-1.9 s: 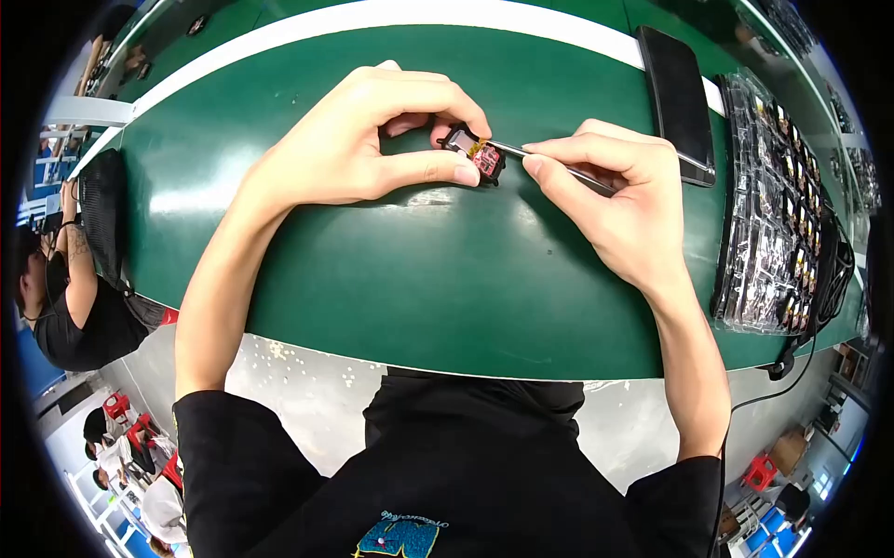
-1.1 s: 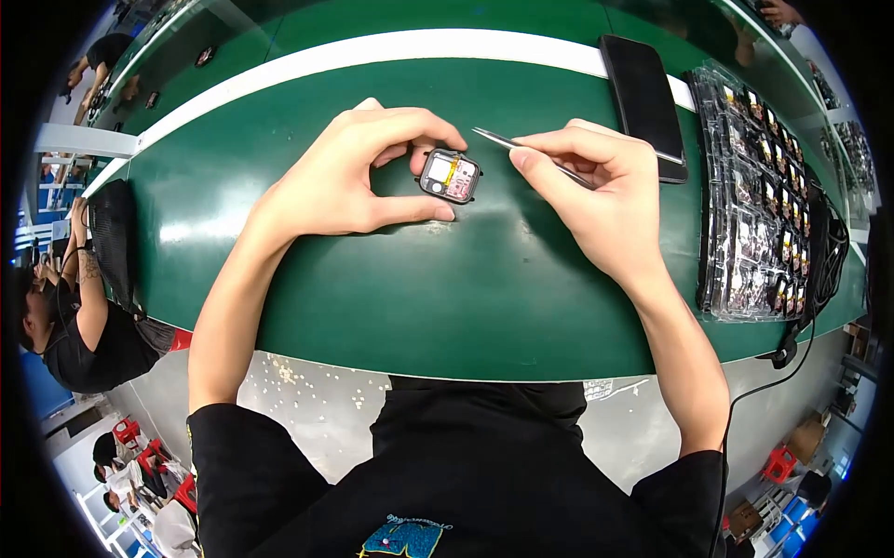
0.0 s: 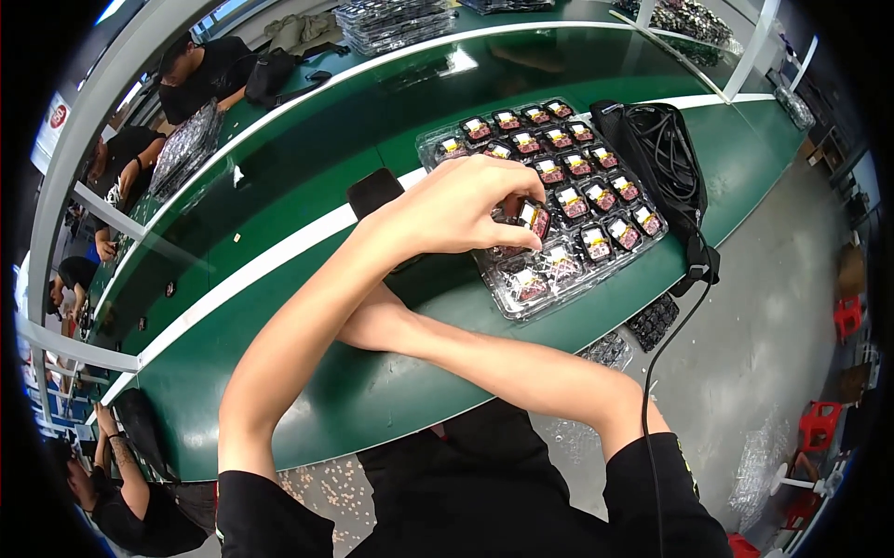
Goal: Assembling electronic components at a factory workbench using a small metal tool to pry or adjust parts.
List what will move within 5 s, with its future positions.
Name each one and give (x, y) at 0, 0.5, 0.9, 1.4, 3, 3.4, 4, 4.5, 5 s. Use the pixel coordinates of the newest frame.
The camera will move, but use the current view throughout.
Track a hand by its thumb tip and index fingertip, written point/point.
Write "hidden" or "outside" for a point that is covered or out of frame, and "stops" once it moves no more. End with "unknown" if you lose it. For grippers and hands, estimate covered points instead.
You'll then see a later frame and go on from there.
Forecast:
metal tweezers: (326, 301) (331, 302) (334, 303) (337, 299) (343, 299) (345, 298) (344, 292) (347, 293) (340, 309)
open black smartwatch case: hidden hidden (173, 285) (179, 279) (260, 318) (260, 318) (260, 318) (260, 318) (293, 321)
left hand: (531, 245)/(540, 199) (485, 228)/(513, 198) (229, 251)/(214, 230) (191, 268)/(172, 264) unknown
right hand: (311, 308)/(318, 303) (309, 315)/(310, 303) (329, 308)/(327, 300) (335, 306)/(334, 300) (337, 303)/(337, 296) (339, 306)/(337, 295) (337, 299)/(337, 289) (340, 298)/(338, 289) (333, 312)/(332, 303)

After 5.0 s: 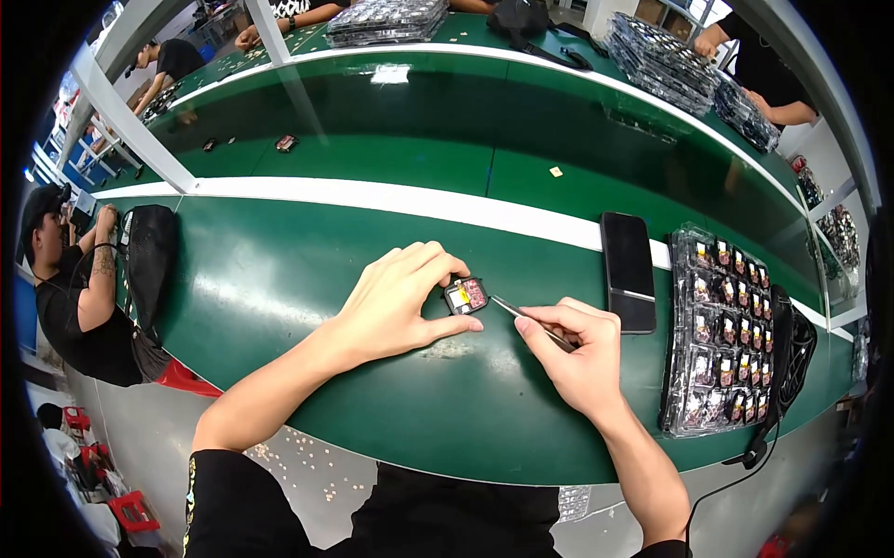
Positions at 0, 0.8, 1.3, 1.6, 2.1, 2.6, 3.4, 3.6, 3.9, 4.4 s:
metal tweezers: (531, 322) (523, 331) (519, 330) (521, 332) (521, 330) (518, 329) (519, 335) (516, 340) (537, 310) (523, 317)
open black smartwatch case: (465, 296) (476, 322) (475, 322) (474, 319) (475, 316) (470, 320) (468, 328) (468, 327) (470, 321) (479, 328)
left hand: (471, 329)/(461, 276) (464, 346)/(483, 303) (462, 348)/(482, 304) (465, 347)/(483, 302) (469, 342)/(478, 301) (452, 345)/(475, 304) (458, 350)/(475, 318) (458, 351)/(475, 319) (464, 350)/(482, 305) (472, 353)/(485, 306)
right hand: (521, 320)/(524, 309) (520, 331)/(518, 323) (516, 331)/(514, 323) (514, 331)/(512, 320) (514, 332)/(514, 316) (516, 331)/(512, 318) (514, 336)/(511, 325) (509, 341)/(506, 329) (532, 313)/(530, 297) (517, 315)/(518, 305)

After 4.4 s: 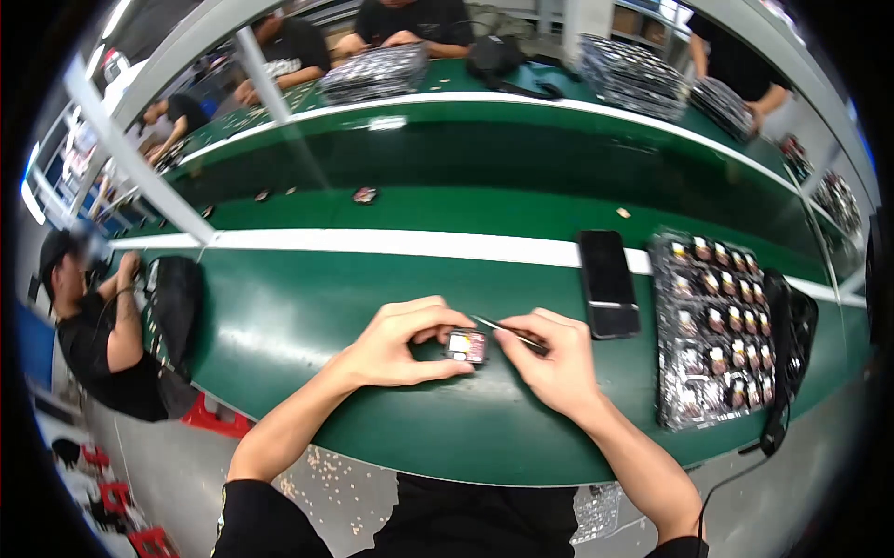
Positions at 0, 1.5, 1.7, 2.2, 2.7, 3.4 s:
metal tweezers: (508, 333) (496, 334) (504, 332) (528, 328) (526, 333) (512, 344)
open black smartwatch case: (467, 346) (719, 389) stops
open black smartwatch case: (365, 195) (365, 195) (381, 194) (405, 317) (409, 293) (452, 332)
left hand: (465, 370)/(472, 327) (400, 207)/(383, 175) (408, 198)/(396, 172) (454, 325)/(471, 271) (444, 323)/(454, 273) (459, 361)/(472, 324)
right hand: (502, 332)/(503, 324) (491, 340)/(493, 332) (496, 336)/(499, 328) (524, 328)/(527, 323) (518, 334)/(520, 326) (508, 347)/(506, 341)

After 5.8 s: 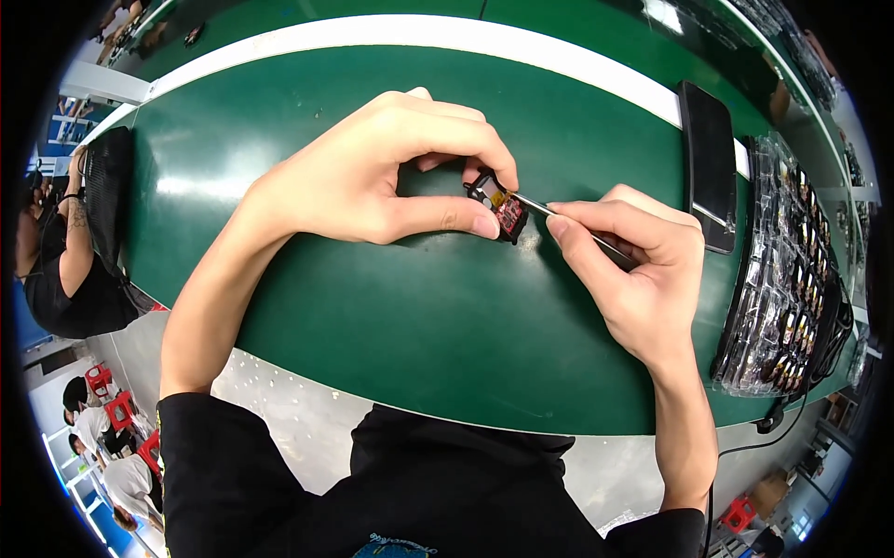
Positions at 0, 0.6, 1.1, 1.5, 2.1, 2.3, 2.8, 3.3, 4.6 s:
metal tweezers: (568, 225) (567, 227) (601, 200) (571, 185) (558, 184) (551, 188) (566, 194) (602, 174) (571, 228)
open black smartwatch case: (499, 206) (493, 208) (501, 202) (574, 131) (791, 165) stops
open black smartwatch case: outside outside outside outside outside outside outside (463, 23) (499, 199)
left hand: (475, 238)/(507, 190) (472, 240)/(504, 192) (468, 240)/(505, 175) (528, 172)/(546, 99) (770, 172)/(776, 143) (764, 157)/(789, 140) outside (470, 53)/(486, 1) (478, 244)/(510, 176)
right hand: (561, 225)/(555, 210) (559, 229)/(557, 213) (587, 196)/(585, 182) (568, 189)/(559, 171) (556, 190)/(546, 171) (545, 193)/(539, 178) (562, 199)/(557, 182) (591, 169)/(584, 167) (561, 226)/(559, 214)

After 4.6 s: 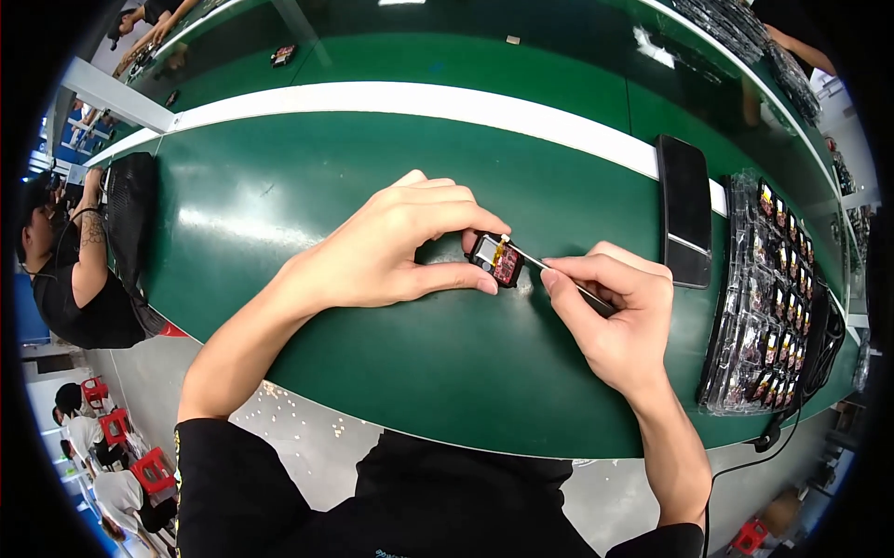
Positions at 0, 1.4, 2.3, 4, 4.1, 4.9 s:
metal tweezers: (559, 278) (557, 272) (552, 280) (538, 243) (536, 242) (565, 235)
open black smartwatch case: (496, 258) (490, 258) (490, 267) (758, 234) stops
left hand: (480, 293)/(506, 235) (467, 289)/(498, 236) (475, 297)/(496, 251) (747, 241)/(777, 218) (752, 246)/(785, 221) (423, 52)/(410, 30)
right hand: (550, 277)/(548, 266) (550, 274)/(546, 260) (544, 280)/(542, 266) (534, 248)/(528, 237) (535, 248)/(529, 235) (555, 240)/(558, 230)

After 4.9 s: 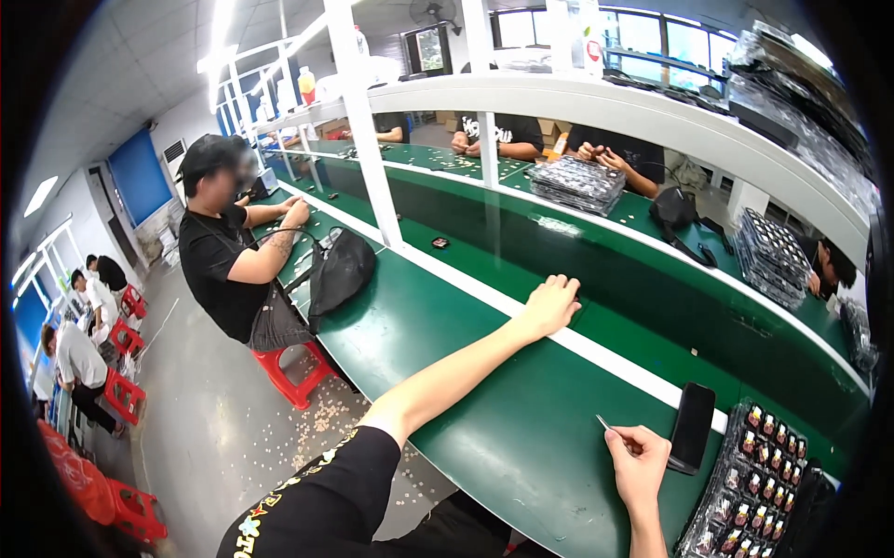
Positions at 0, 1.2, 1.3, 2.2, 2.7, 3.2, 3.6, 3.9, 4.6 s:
metal tweezers: (616, 434) (628, 441) (622, 443) (606, 454) stops
open black smartwatch case: hidden (561, 397) (573, 396) (595, 407) (592, 406) (589, 410) stops
left hand: (577, 305)/(575, 287) (565, 439)/(584, 410) (565, 441)/(584, 415) (559, 452)/(586, 425) (561, 449)/(584, 423) (553, 447)/(581, 424) stops
right hand: (610, 435)/(613, 431) (619, 444)/(620, 441) (615, 444)/(617, 439) (604, 452)/(605, 448) (602, 450)/(604, 438) (600, 451)/(602, 441) stops

